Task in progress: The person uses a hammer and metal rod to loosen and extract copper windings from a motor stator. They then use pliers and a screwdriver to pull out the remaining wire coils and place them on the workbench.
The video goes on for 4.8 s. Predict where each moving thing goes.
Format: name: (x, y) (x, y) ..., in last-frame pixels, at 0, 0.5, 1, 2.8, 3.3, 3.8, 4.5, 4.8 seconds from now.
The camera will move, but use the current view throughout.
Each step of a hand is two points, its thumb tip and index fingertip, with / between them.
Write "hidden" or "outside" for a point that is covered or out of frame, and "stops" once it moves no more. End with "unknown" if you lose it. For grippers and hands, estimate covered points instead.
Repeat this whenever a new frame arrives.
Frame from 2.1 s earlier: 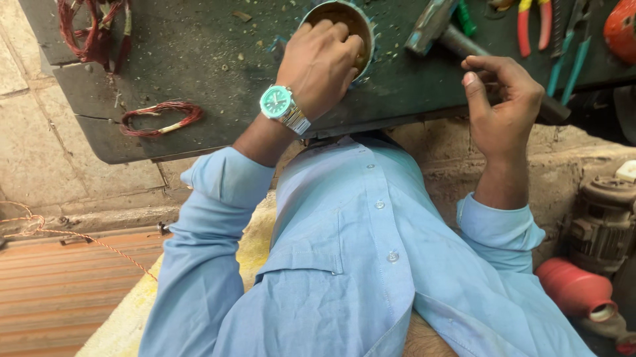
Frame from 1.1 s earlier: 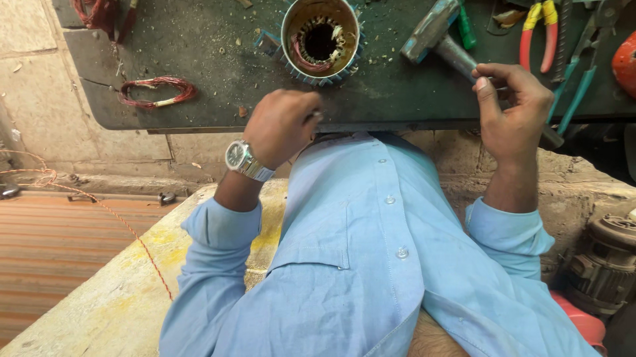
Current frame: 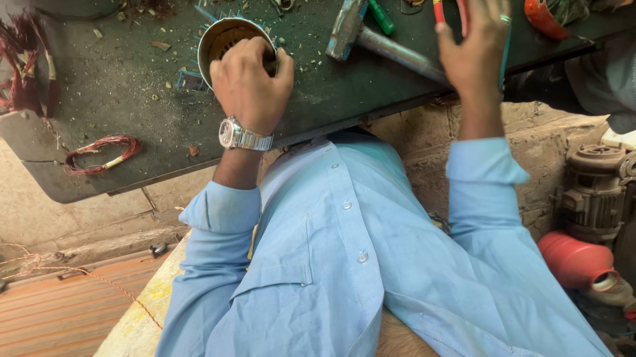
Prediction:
blue motor stator housing: (236, 56) (220, 73) (220, 73) hidden (260, 79) (258, 105) (268, 97) (268, 96)
red and yellow handled pliers: (450, 8) (432, 1) (378, 68) (358, 99) (383, 96) (339, 122) (342, 131) (336, 133)
left hand: (282, 51)/(268, 64) (201, 85)/(164, 41) (215, 69)/(195, 54) unknown
right hand: (445, 31)/(460, 5) (434, 18)/outside (379, 91)/(380, 61) (374, 125)/(374, 80) (383, 127)/(386, 80) (362, 142)/(353, 95) (368, 151)/(355, 107) (360, 159)/(343, 111)

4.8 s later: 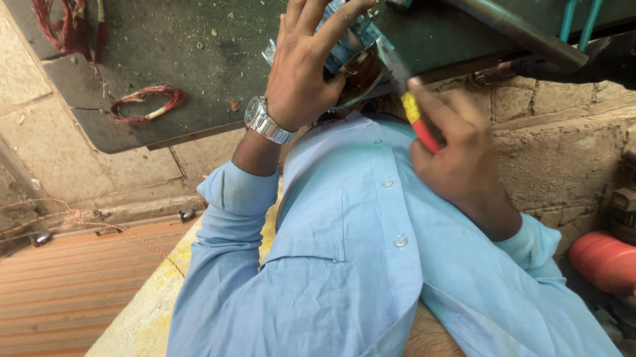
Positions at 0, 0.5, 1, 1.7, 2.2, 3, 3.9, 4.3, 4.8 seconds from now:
blue motor stator housing: (345, 56) (333, 55) (300, 61) (278, 33) (269, 54) (288, 36) (287, 34) (286, 50) (286, 56)
red and yellow handled pliers: (409, 102) (465, 74) (475, 57) outside outside outside stops
green handled screwdriver: outside outside outside outside outside (459, 41) (446, 46) (427, 63) (421, 68)
left hand: (345, 64)/(359, 6) (326, 69)/outside (276, 71)/(245, 13) (259, 53)/(215, 29) (255, 30)/(239, 7) (288, 15)/(285, 9) (281, 37)/(263, 22) (275, 37)/(273, 39) (278, 48)/(277, 41)
right hand: (421, 135)/(411, 81) (454, 115)/(475, 42) (471, 87)/(489, 35) outside outside (479, 34)/(485, 24) (463, 40)/(468, 30) (453, 52)/(456, 42) (450, 56)/(455, 45)

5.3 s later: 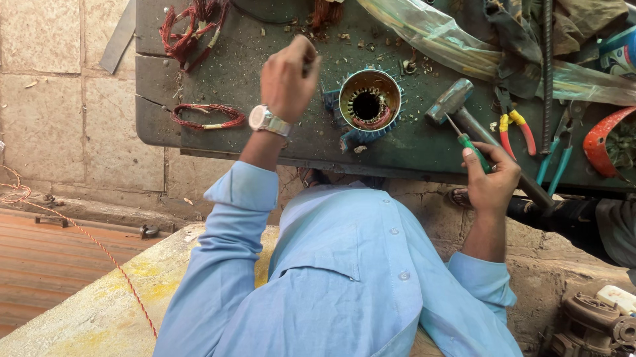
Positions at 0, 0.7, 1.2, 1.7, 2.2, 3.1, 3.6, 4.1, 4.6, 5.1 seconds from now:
blue motor stator housing: (370, 103) (370, 103) (349, 100) (354, 98) (374, 107) (368, 113) (370, 110) (374, 104) (370, 103) (368, 99)
green handled screwdriver: (468, 145) (482, 140) (476, 149) (474, 150) (467, 152) (439, 148) (439, 150) (415, 138) (408, 136) (408, 135)
left hand: (319, 57)/(313, 57) (315, 61)/(301, 11) (345, 80)/(348, 63) (343, 75)/(343, 63) (374, 81)/(367, 81) (376, 99)/(374, 80) (377, 97)/(375, 78) (375, 90)/(374, 71) (373, 89)/(374, 67) (363, 78)/(369, 58)
right hand: (467, 148)/(472, 143) (472, 145)/(479, 141) (466, 155)/(477, 136) (466, 154)/(477, 133) (455, 151)/(463, 136) (431, 149)/(436, 137) (429, 149)/(435, 137) (405, 139)/(409, 127) (397, 136)/(406, 129) (396, 134)/(403, 128)

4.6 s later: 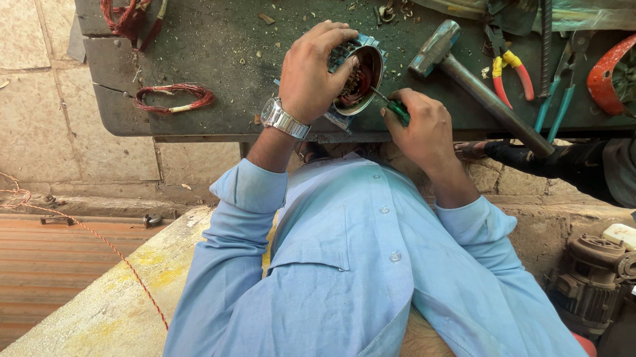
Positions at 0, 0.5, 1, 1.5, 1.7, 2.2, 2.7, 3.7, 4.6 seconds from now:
blue motor stator housing: (351, 76) (348, 72) (349, 68) (354, 67) (354, 67) (351, 60) (324, 50) (325, 53) (330, 58)
green handled screwdriver: (396, 108) (396, 107) (420, 107) (390, 114) (389, 113) (390, 114) (405, 103) (374, 64) (374, 57)
left hand: (354, 60)/(352, 36) (342, 49)/(346, 25) (343, 46)/(345, 23) (349, 43)/(351, 22) (349, 44)/(351, 22) (343, 38)/(336, 23) (327, 48)/(301, 8) (339, 80)/(316, 9) (343, 81)/outside
right hand: (384, 109)/(394, 101) (383, 108)/(390, 100) (406, 102)/(412, 89) (381, 116)/(381, 103) (380, 114)/(382, 101) (380, 115)/(382, 100) (393, 99)/(400, 82) (350, 59)/(360, 35) (352, 52)/(360, 49)

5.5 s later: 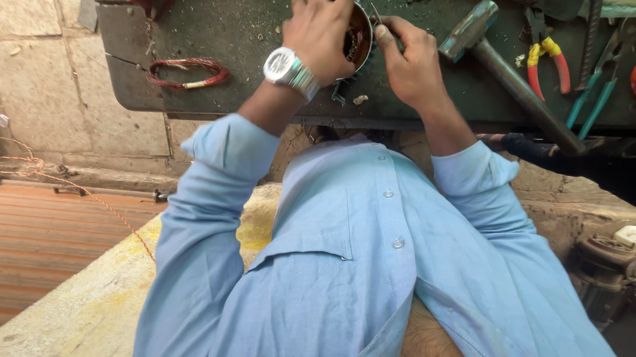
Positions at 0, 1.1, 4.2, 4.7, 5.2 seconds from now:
blue motor stator housing: (344, 42) (353, 40) (340, 48) (339, 47) (330, 41)
green handled screwdriver: (390, 35) (405, 48) hidden hidden (433, 8)
left hand: (346, 65)/(347, 0) (347, 42)/outside (335, 42)/(314, 1) (349, 70)/outside (333, 48)/outside
right hand: (379, 30)/(375, 21) (382, 37)/(387, 5) (313, 12)/(326, 10) unknown

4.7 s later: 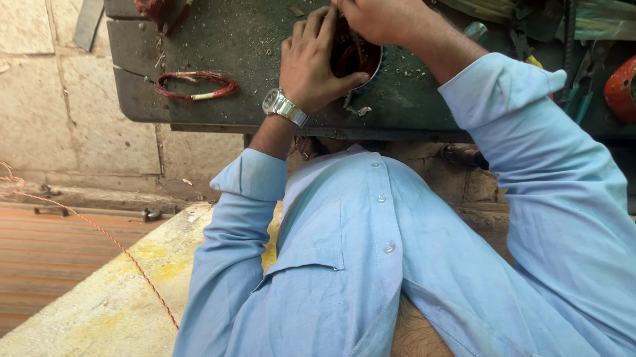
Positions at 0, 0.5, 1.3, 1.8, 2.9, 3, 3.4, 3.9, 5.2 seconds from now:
blue motor stator housing: (354, 57) (345, 51) (335, 51) (330, 48) (376, 21) (387, 21) (385, 22) (385, 51) (414, 51)
green handled screwdriver: hidden (448, 20) (501, 99) (525, 96) (588, 90) (590, 88) (584, 66) (592, 47) (592, 47)
left hand: (362, 78)/(331, 5) (348, 57)/(330, 5) (329, 39)/(310, 11) (328, 43)/(324, 12) (332, 18)/outside (367, 34)/outside (372, 69)/outside (375, 89)/outside (401, 94)/(454, 1)

